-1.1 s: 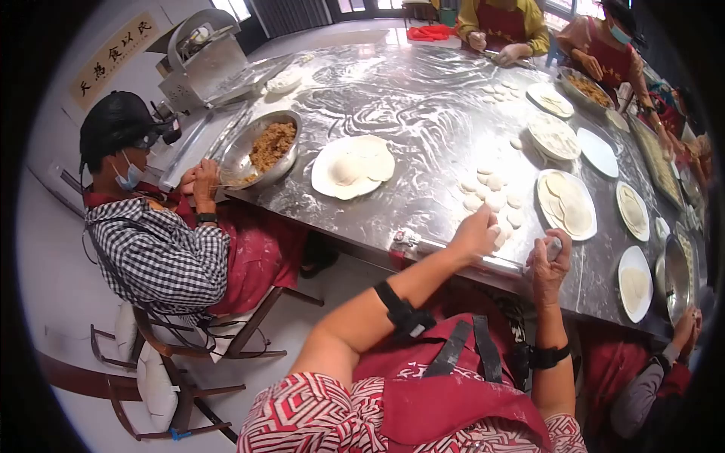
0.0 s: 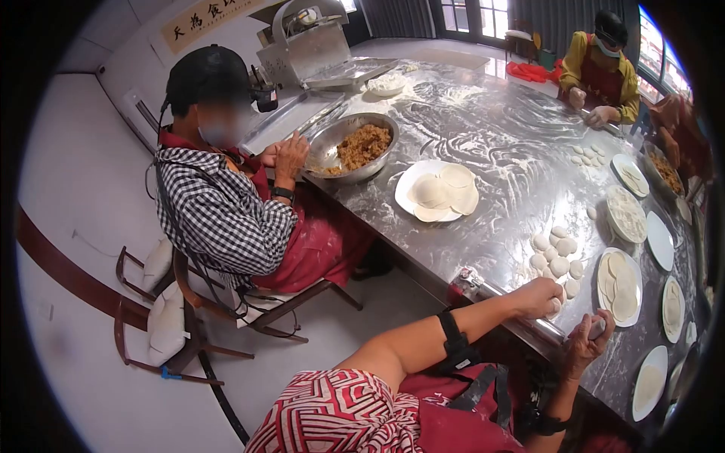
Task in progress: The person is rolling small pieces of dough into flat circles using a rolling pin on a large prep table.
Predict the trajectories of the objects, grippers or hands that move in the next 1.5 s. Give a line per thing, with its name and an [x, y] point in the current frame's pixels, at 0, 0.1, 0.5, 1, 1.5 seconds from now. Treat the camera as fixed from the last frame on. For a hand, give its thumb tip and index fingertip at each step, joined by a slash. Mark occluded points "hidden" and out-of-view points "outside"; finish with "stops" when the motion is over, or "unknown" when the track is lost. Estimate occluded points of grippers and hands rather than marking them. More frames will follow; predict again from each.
small rolling pin: [596, 328] [596, 329] [596, 333] [600, 310] [597, 315]
small white dough piece: [554, 306] [554, 307] [553, 280] [547, 301] [546, 302]
left hand: [556, 306]/[556, 305] [555, 307]/[556, 306] [559, 286]/[563, 279] [547, 303]/[548, 299] [544, 302]/[546, 297]
right hand: [588, 318]/[601, 311] [587, 319]/[599, 312] [586, 321]/[598, 314] [595, 299]/[605, 295] [590, 307]/[603, 301]

